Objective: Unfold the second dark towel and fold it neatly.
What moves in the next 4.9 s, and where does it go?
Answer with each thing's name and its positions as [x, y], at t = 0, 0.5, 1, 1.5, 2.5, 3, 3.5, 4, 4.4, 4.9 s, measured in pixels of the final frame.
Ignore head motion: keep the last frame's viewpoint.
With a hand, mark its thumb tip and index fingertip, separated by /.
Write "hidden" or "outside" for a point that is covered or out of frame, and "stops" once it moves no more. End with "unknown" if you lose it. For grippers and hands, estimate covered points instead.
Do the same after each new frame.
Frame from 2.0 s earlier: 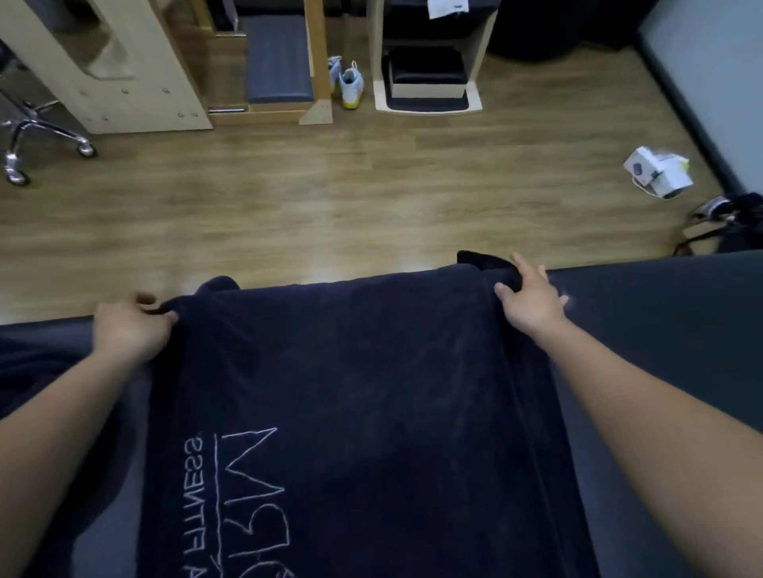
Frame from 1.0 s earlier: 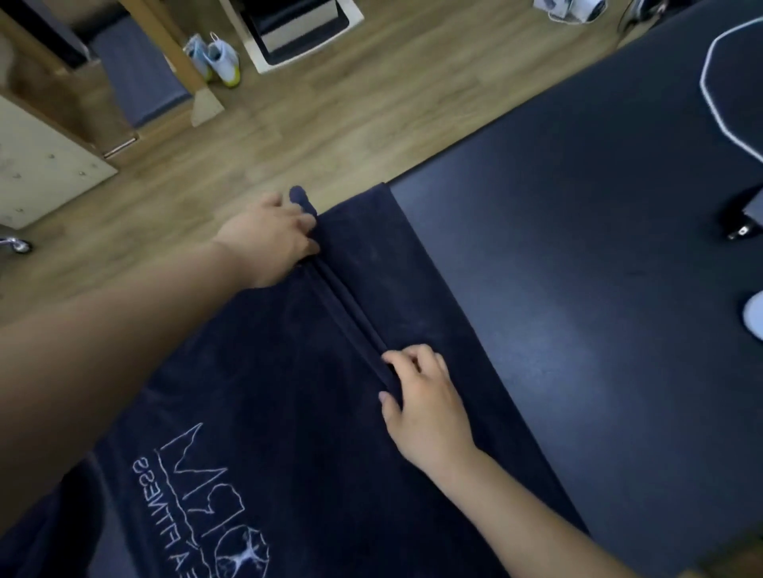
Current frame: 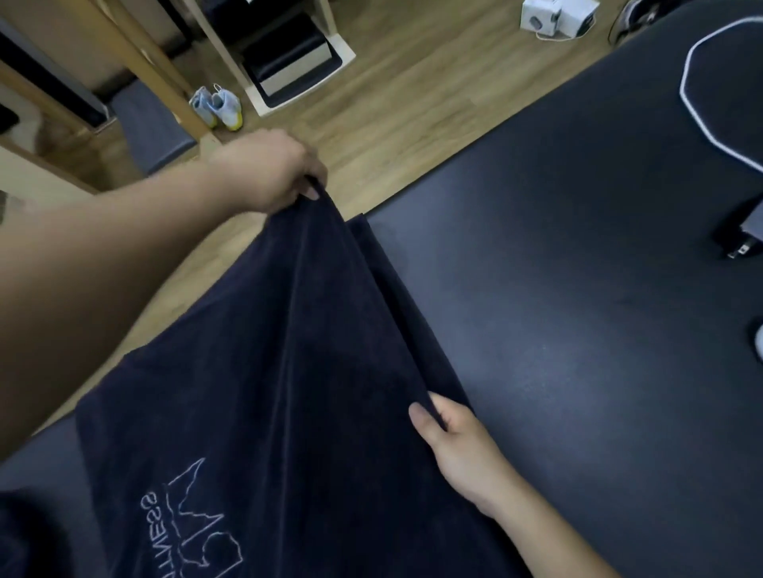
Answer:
dark navy towel with white logo: [298, 465] [336, 478] [348, 488] [337, 487] outside outside outside outside outside outside
left hand: [301, 186]/[312, 184] [357, 226]/[355, 205] [352, 217]/[356, 218] [312, 513]/[299, 466] outside outside outside outside outside unknown
right hand: [409, 401]/[389, 394] [413, 426]/[409, 417] [521, 513]/[519, 526] outside outside outside outside outside outside outside

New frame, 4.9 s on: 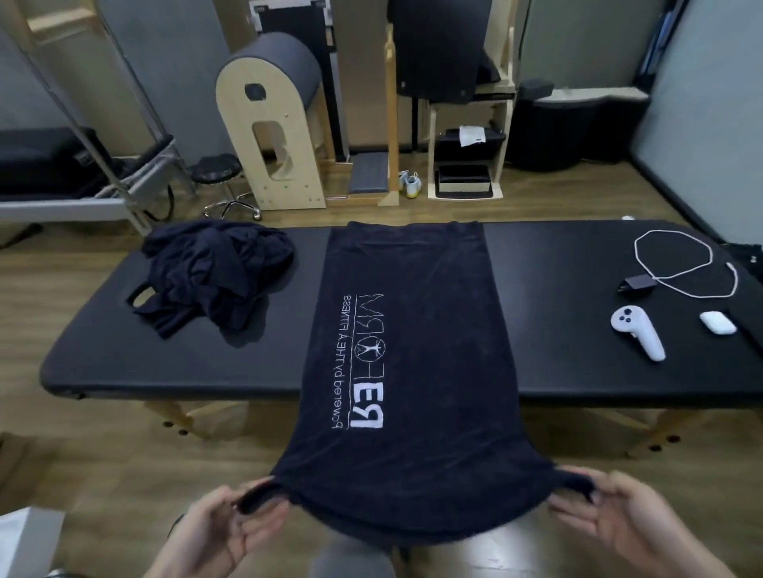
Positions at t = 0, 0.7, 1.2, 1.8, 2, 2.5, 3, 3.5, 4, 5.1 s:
dark navy towel with white logo: [411, 375] [382, 258] [383, 3] [416, 327] [418, 330] [411, 305] [405, 297] [404, 293] [405, 285] [405, 309]
left hand: [268, 496]/[288, 490] [280, 220]/[287, 216] outside [285, 429]/[301, 416] [286, 437]/[300, 417] [300, 387]/[308, 384] [323, 347]/[319, 355] [326, 363]/[330, 355] [325, 313]/[331, 306] [304, 388]/[315, 382]
right hand: [592, 471]/[568, 462] [499, 189]/[500, 191] outside [558, 432]/[544, 413] [574, 435]/[558, 416] [549, 389]/[551, 391] [486, 329]/[492, 331] [483, 327]/[486, 330] [486, 304]/[484, 306] [497, 397]/[514, 393]

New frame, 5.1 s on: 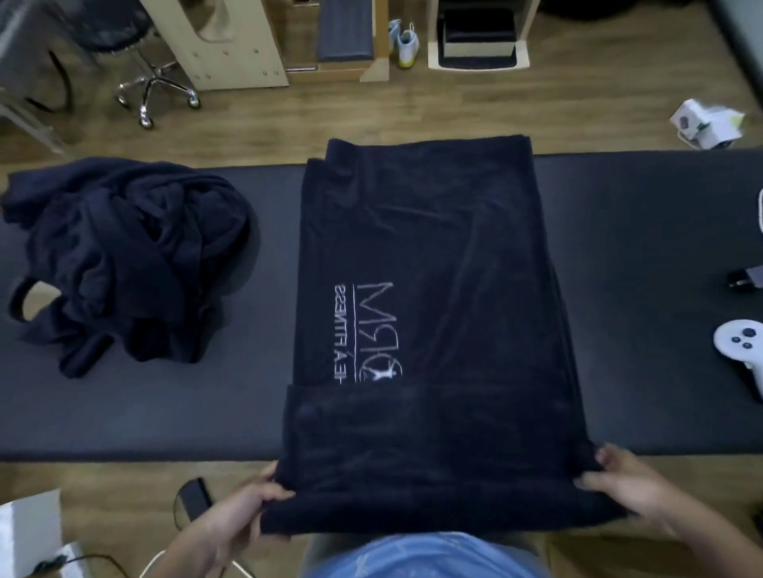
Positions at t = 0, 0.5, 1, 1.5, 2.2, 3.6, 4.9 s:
dark navy towel with white logo: [432, 340] [423, 287] [435, 303] [444, 340] [450, 317] [450, 306] [442, 293]
left hand: [295, 507]/[309, 472] [272, 299]/[293, 321] [313, 351]/[308, 345] [308, 330]/[298, 328] [350, 209]/[359, 197] [357, 211]/[356, 207] [311, 276]/[300, 254]
right hand: [571, 497]/[590, 479] [574, 303]/[565, 306] [547, 399]/[549, 383] [563, 350]/[574, 341] [444, 229]/[446, 219] [532, 211]/[538, 199] [546, 256]/[550, 234]

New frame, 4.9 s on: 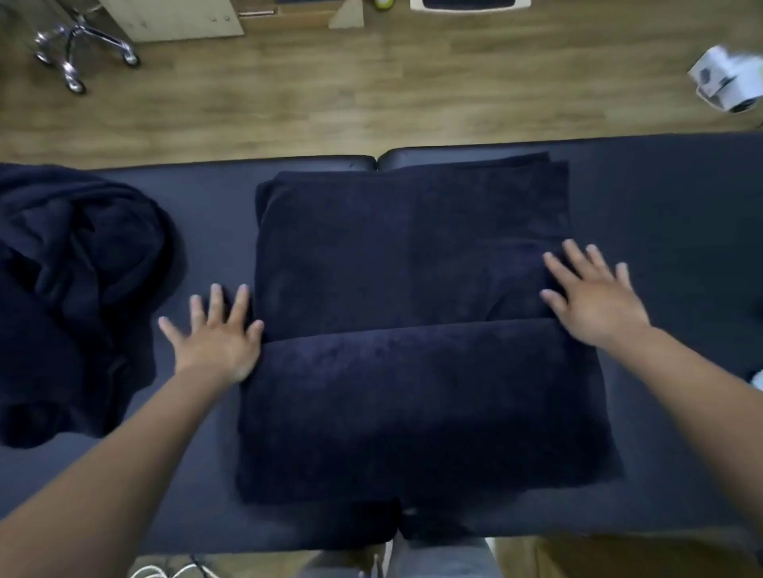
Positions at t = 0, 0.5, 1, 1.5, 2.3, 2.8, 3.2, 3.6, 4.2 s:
dark navy towel with white logo: [420, 334] [415, 347] [420, 431] [424, 383] [431, 342] [445, 350] [445, 350] [443, 346] [437, 339]
left hand: [253, 318]/[239, 286] [268, 427]/[264, 432] [253, 540]/[238, 448] [186, 316]/[230, 359] [281, 336]/[289, 335] [284, 286]/[265, 322] [276, 258]/[271, 290] [375, 298]/[371, 270] [394, 334]/[372, 286]
right hand: [550, 284]/[555, 252] [551, 413]/[588, 390] [593, 510]/[606, 449] [678, 302]/[607, 353] [573, 315]/[585, 323] [606, 291]/[602, 301] [621, 280]/[614, 295] [529, 305]/[530, 283] [544, 308]/[558, 269]

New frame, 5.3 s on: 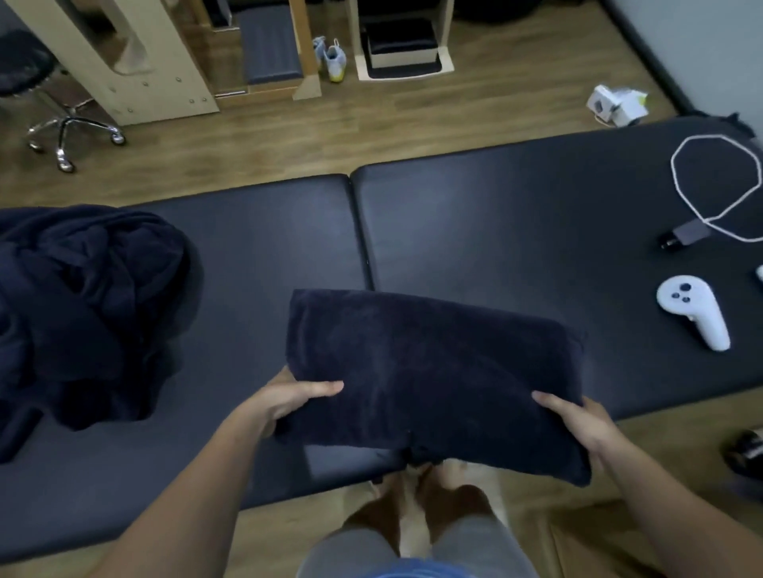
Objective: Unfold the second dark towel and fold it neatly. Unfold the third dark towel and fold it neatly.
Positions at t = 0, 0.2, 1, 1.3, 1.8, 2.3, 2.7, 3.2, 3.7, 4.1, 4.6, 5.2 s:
dark navy towel with white logo: [435, 379] [434, 382] outside outside outside outside outside outside outside hidden hidden hidden
left hand: [348, 383]/[322, 361] [337, 358]/[331, 373] outside outside outside outside outside outside outside outside unknown
right hand: [533, 392]/[542, 397] [541, 403]/[547, 406] outside outside outside outside outside outside outside outside unknown

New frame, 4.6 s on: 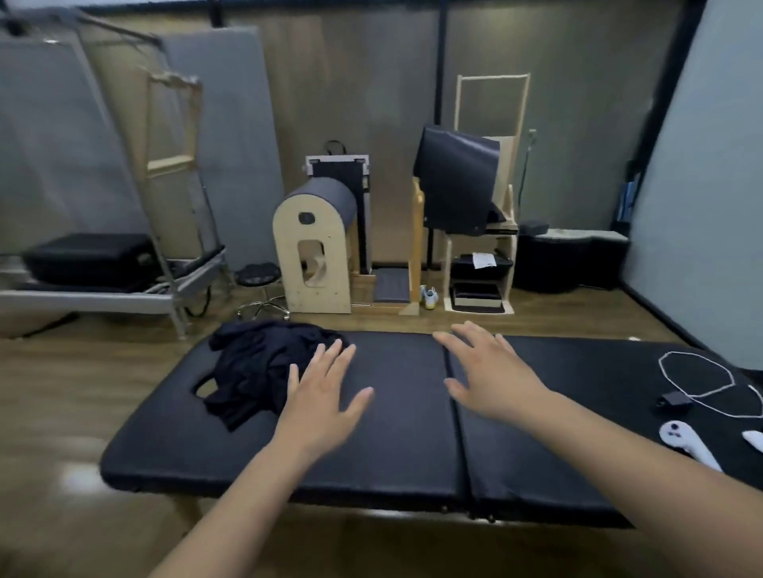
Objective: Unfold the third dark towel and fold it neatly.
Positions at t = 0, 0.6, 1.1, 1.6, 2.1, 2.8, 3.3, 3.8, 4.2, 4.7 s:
dark navy towel: [262, 367] [262, 367] [262, 367] [281, 370] [306, 342] [420, 308] [486, 305] [462, 334] [439, 393] [436, 424]
left hand: [368, 382]/[352, 339] [257, 376]/[239, 360] [240, 371]/[232, 365] [268, 365]/[268, 360] [286, 308]/[281, 305] [460, 156]/[468, 159] [534, 157]/[530, 162] [437, 230]/[438, 232] [420, 314]/[426, 305] [393, 348]/[383, 344]
right hand: [445, 376]/[437, 327] [304, 353]/[300, 336] [278, 353]/[283, 359] [278, 359]/[285, 364] [308, 254]/[301, 259] [443, 194]/[446, 184] [576, 195]/[575, 183] [546, 244]/[530, 242] [429, 301]/[425, 301] [400, 350]/[397, 345]

